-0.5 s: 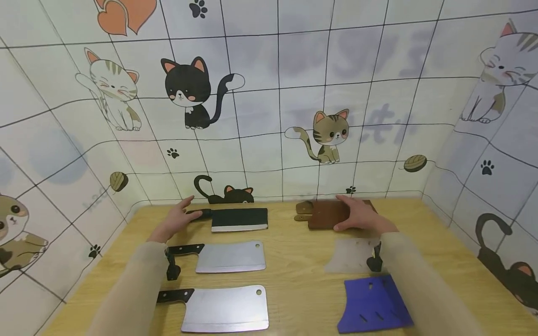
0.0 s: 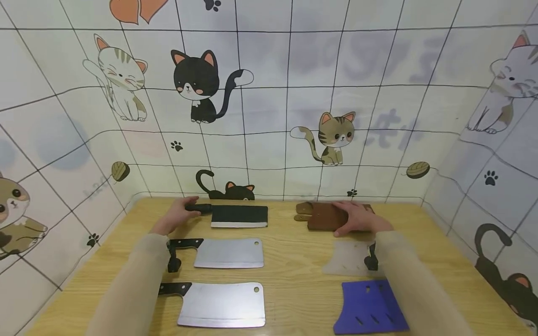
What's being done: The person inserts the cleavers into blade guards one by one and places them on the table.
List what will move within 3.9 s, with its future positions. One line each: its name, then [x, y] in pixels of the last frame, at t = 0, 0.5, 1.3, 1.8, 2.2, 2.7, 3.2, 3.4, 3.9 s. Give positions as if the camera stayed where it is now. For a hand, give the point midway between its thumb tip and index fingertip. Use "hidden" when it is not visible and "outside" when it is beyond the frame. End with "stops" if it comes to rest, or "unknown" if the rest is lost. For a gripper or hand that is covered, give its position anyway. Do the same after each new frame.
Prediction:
black-bladed cleaver: [229, 215] [228, 215] [231, 218] [232, 218] [234, 218] [238, 216] [247, 214] [249, 216] [254, 219]
brown leather blade guard: [337, 217] [336, 216] [338, 220] [337, 221] [336, 221] [332, 221] [324, 222] [322, 222] [319, 221]
left hand: [202, 205] [206, 207] [208, 213] [208, 214] [211, 213] [215, 209] [223, 208] [224, 209] [233, 211]
right hand: [337, 218] [336, 218] [338, 222] [338, 223] [338, 222] [333, 222] [325, 222] [323, 222] [319, 221]

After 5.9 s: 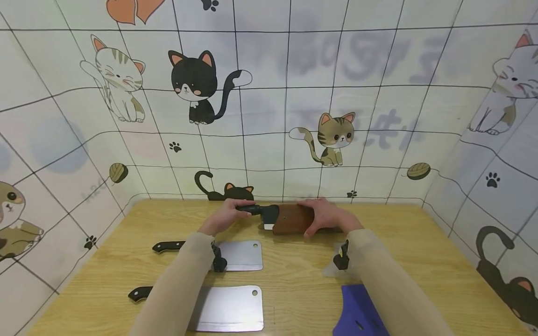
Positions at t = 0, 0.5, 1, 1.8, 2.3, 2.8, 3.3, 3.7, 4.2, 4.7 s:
black-bladed cleaver: [274, 216] [274, 216] [268, 212] [264, 213] stops
brown leather blade guard: [305, 219] [304, 221] [300, 219] [294, 220] stops
silver cleaver with black handle: [230, 256] [230, 256] [230, 256] [230, 256] [230, 256] [230, 256] [230, 256] [230, 256] [230, 256] [213, 256]
translucent white blade guard: [334, 265] [334, 265] [334, 265] [334, 265] [334, 265] [334, 265] [334, 265] [334, 265] [334, 265] [347, 260]
left hand: [256, 209] [260, 210] [262, 209] [257, 210] [234, 209] [194, 219] [168, 226] [166, 235] [174, 244] [179, 247]
right hand: [305, 220] [303, 221] [297, 219] [292, 220] [317, 217] [348, 233] [363, 253] [364, 255] [363, 259] [365, 260]

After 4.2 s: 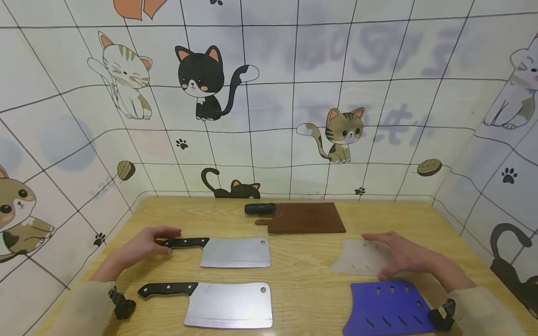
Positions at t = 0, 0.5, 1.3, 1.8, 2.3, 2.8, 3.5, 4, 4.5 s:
silver cleaver with black handle: [228, 252] [226, 253] [230, 252] [233, 252] [240, 250] [245, 247] [259, 237] [266, 234] [264, 231]
translucent white blade guard: [369, 257] [368, 258] [371, 256] [367, 254] [361, 253] [356, 254] [348, 254] [344, 255] [337, 253]
left hand: [181, 242] [187, 244] [189, 246] [192, 244] [199, 243] [202, 238] [212, 230] [220, 228] [220, 228]
right hand: [373, 257] [374, 258] [374, 257] [370, 256] [364, 255] [360, 254] [350, 254] [345, 254] [342, 255]

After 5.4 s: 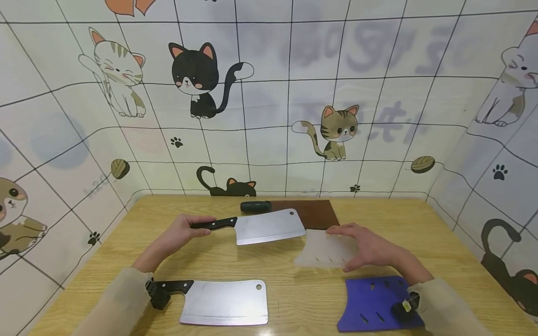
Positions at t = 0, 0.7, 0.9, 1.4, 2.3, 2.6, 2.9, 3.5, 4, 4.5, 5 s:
silver cleaver with black handle: [261, 228] [264, 225] [266, 223] [268, 222] [264, 239] [263, 238] [264, 240] [265, 239] [265, 241] [280, 248] [290, 242]
translucent white blade guard: [333, 249] [331, 241] [333, 240] [332, 238] [331, 244] [331, 242] [331, 243] [332, 240] [327, 242] [316, 252] [308, 243]
left hand: [217, 226] [219, 228] [220, 227] [223, 228] [218, 233] [218, 233] [218, 236] [219, 235] [220, 233] [232, 238] [242, 237]
right hand: [337, 251] [337, 244] [339, 244] [338, 242] [338, 245] [339, 243] [339, 242] [341, 241] [337, 242] [327, 249] [318, 244]

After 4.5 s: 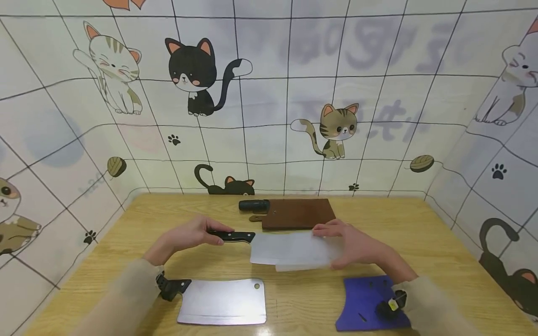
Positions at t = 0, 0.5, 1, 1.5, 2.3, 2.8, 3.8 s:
silver cleaver with black handle: [278, 247] [288, 242] [297, 238] [299, 244] [296, 248] stops
translucent white blade guard: [314, 251] [307, 243] [309, 238] [310, 245] stops
left hand: [230, 237] [240, 236] [252, 234] [255, 239] [245, 243] [245, 242] [188, 283]
right hand: [326, 248] [317, 244] [317, 240] [319, 247] [314, 250] [315, 250] [375, 283]

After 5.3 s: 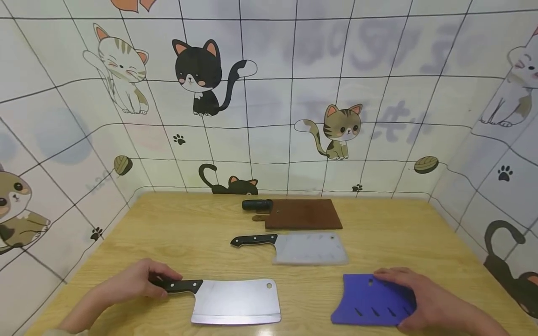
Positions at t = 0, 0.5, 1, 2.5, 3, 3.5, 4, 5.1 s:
silver cleaver with black handle: [228, 301] [231, 289] [241, 264] [258, 252] [260, 255] [261, 269] [263, 268] [267, 264]
blue blade guard: [378, 300] [363, 291] [353, 279] [333, 267] [336, 268] [336, 271] [340, 272] [343, 266]
left hand: [178, 288] [182, 281] [192, 264] [213, 256] [213, 261] [213, 265] [217, 261] [222, 256]
right hand: [385, 301] [373, 293] [363, 281] [344, 270] [348, 270] [351, 271] [354, 272] [357, 267]

